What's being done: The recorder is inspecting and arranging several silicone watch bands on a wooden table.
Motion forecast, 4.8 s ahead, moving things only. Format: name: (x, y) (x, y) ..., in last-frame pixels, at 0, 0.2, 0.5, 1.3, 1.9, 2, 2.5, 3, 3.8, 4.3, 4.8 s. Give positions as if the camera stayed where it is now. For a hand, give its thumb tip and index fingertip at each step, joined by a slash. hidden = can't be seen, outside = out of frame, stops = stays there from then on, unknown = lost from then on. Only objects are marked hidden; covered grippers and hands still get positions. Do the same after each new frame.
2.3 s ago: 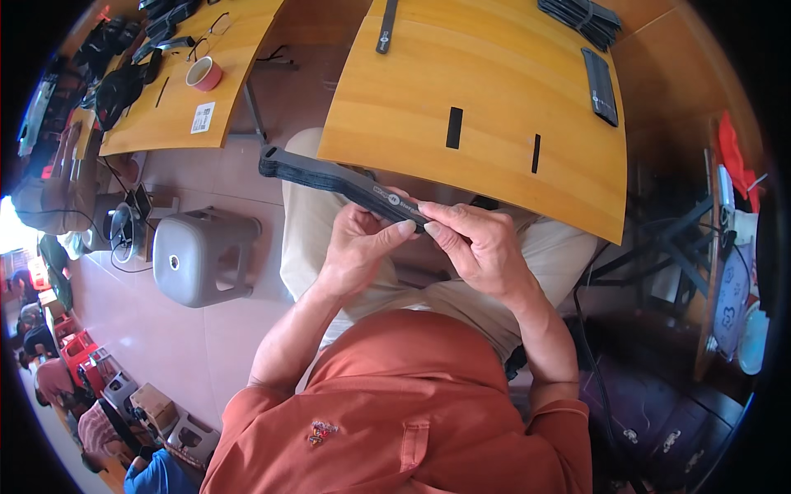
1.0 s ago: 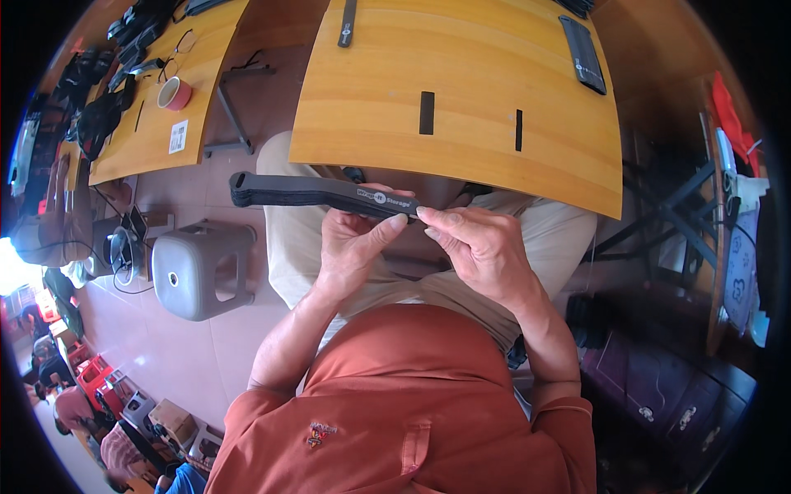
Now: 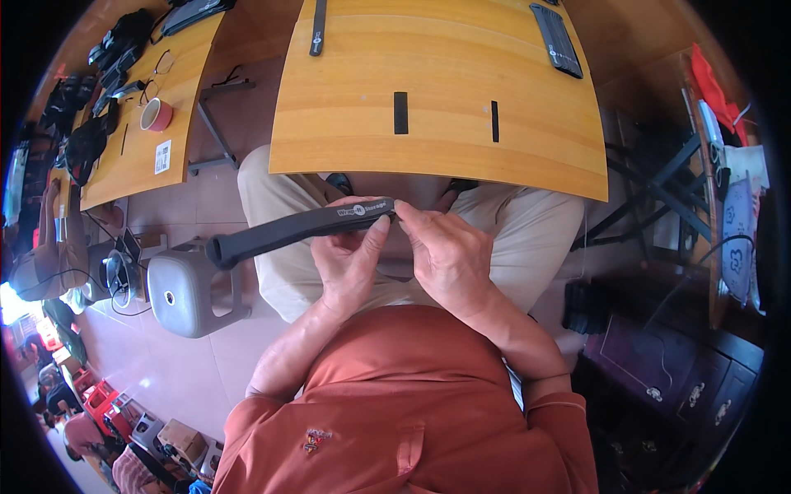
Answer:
stack of dark gray straps: (300, 227) (299, 234) (300, 226) (323, 202) (368, 188) (371, 188) (389, 172) hidden hidden hidden hidden
dark gray strap with logo: hidden hidden hidden hidden hidden hidden hidden (476, 45) hidden hidden (335, 8)
left hand: (385, 223)/(368, 199) (383, 221)/(365, 199) (390, 227)/(378, 209) (398, 229)/(391, 213) (395, 269)/(393, 251) (392, 273)/(396, 252) (390, 281)/(408, 257) (331, 254)/(347, 223) (304, 267)/(319, 233) (353, 237)/(361, 216) (434, 252)/(434, 238)
right hand: (412, 227)/(401, 207) (408, 228)/(395, 198) (421, 240)/(403, 218) (424, 244)/(408, 217) (425, 270)/(416, 257) (424, 272)/(414, 260) (418, 266)/(415, 257) (515, 28)/(510, 37) (447, 79)/(455, 77) (426, 59)/(435, 52) (274, 53)/(286, 39)

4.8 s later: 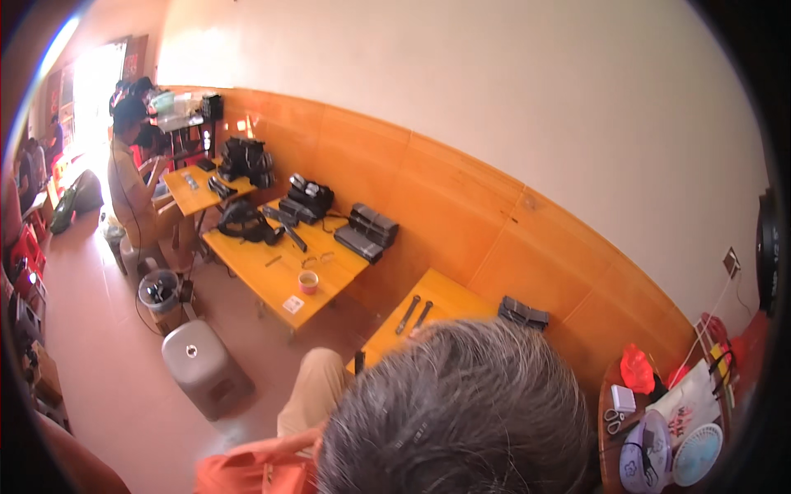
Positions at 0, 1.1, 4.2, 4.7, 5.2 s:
stack of dark gray straps: hidden (324, 386) hidden (376, 315) (371, 364)
left hand: (397, 450)/(399, 447) (367, 414)/(369, 402) (357, 331)/(372, 309) (375, 338)/(391, 325) (391, 396)/(397, 389)
right hand: (385, 315)/(393, 311) (374, 417)/(376, 408) unknown

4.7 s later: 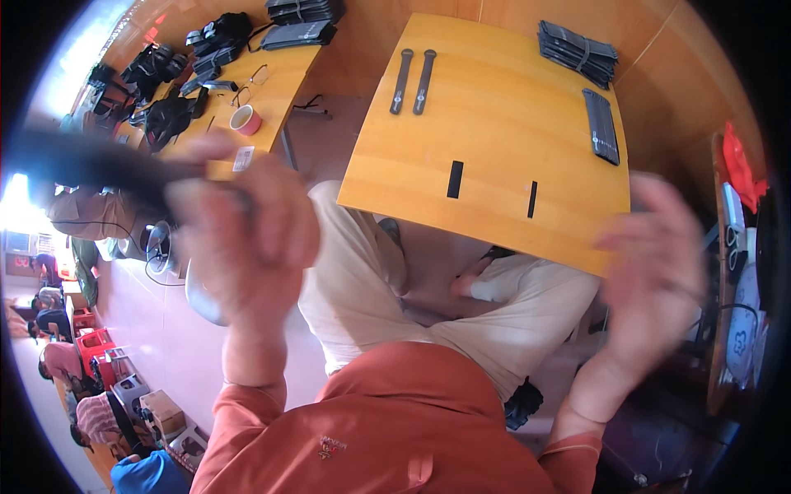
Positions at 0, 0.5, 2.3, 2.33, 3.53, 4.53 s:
stack of dark gray straps: (117, 167) (335, 199) (354, 235) (354, 235) (342, 269) (382, 218)
small thin prying tool: hidden (427, 256) (436, 270) (436, 270) hidden (446, 291)
left hand: (169, 211)/(216, 132) (397, 245)/(406, 222) (419, 269)/(414, 236) (420, 269)/(415, 236) (420, 263)/(408, 241) (418, 294)/(417, 272)
right hand: (629, 284)/(642, 225) (437, 274)/(431, 241) (453, 285)/(446, 265) (453, 286)/(445, 265) (437, 280)/(432, 244) (432, 298)/(426, 274)

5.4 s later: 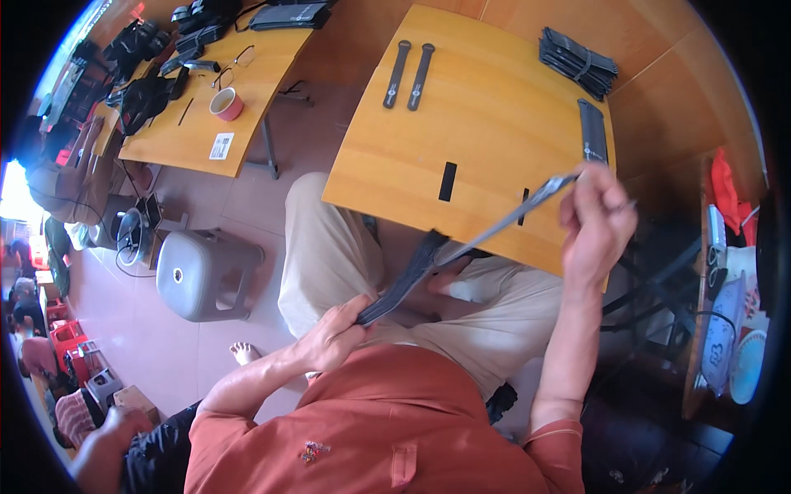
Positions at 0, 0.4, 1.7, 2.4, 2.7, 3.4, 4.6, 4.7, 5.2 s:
stack of dark gray straps: (405, 282) (363, 273) (317, 223) (327, 226) (329, 243) stops
dark gray strap with logo: (507, 222) (523, 1) (443, 98) stops
small thin prying tool: (624, 206) hidden (454, 149) (424, 270) (419, 269) (408, 265) (408, 274) (406, 277) (410, 283)
left hand: (360, 329)/(369, 324) (342, 335)/(350, 332) (359, 261)/(368, 246) (385, 260)/(383, 231) (388, 269)/(387, 240) (387, 263)/(388, 241) (388, 277)/(388, 261) (388, 279)/(388, 264) (388, 282)/(389, 269)
right hand: (572, 175)/(564, 172) (580, 24)/(578, 25) (439, 151)/(444, 135) (408, 269)/(406, 247) (411, 271)/(407, 246) (417, 276)/(413, 250) (416, 285)/(402, 255) (415, 286)/(401, 259) (406, 288)/(394, 267)

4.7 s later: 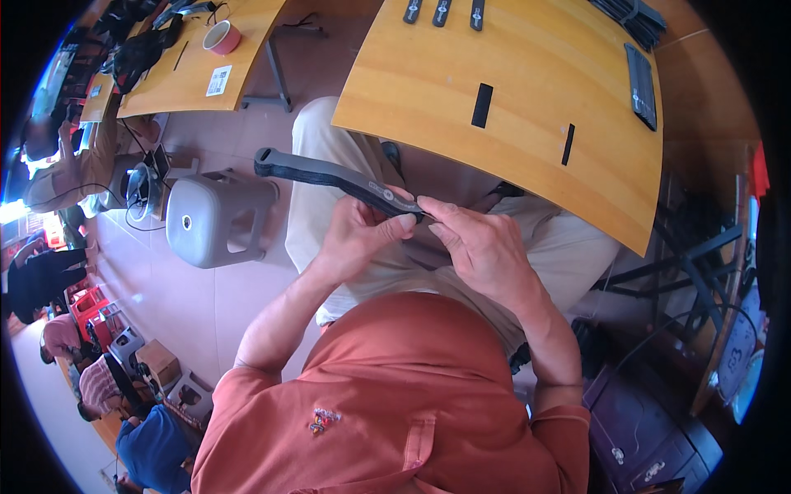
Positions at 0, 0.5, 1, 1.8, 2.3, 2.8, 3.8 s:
stack of dark gray straps: (342, 178) (342, 179) (353, 176) (348, 171) (344, 176) (341, 185) (361, 213)
small thin prying tool: (430, 216) (434, 224) (438, 231) (428, 223) (427, 226) hidden hidden
right hand: (441, 228)/(425, 194) (430, 229)/(416, 204) (432, 236)/(411, 223) (432, 232)/(419, 206) stops

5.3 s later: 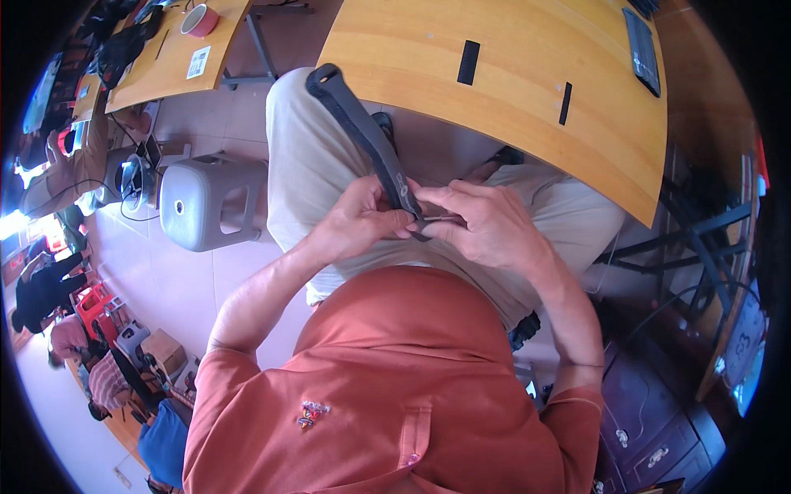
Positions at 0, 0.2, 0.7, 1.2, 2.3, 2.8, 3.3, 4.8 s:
stack of dark gray straps: (373, 142) (368, 139) (375, 137) (383, 137) (369, 170) (374, 163) (351, 162) (323, 150)
small thin prying tool: (440, 219) (444, 220) (460, 227) (445, 241) hidden hidden hidden hidden
left hand: (410, 214)/(421, 196) (412, 210)/(424, 189) (416, 231)/(434, 215) (403, 236)/(419, 231) (364, 234)/(369, 256) (369, 218)/(395, 225) (390, 217)/(406, 205) (405, 185)/(402, 146)
right hand: (438, 225)/(424, 201) (420, 223)/(417, 197) (441, 201)/(441, 198) (411, 237)/(412, 215) outside outside outside (442, 200)/(434, 179)

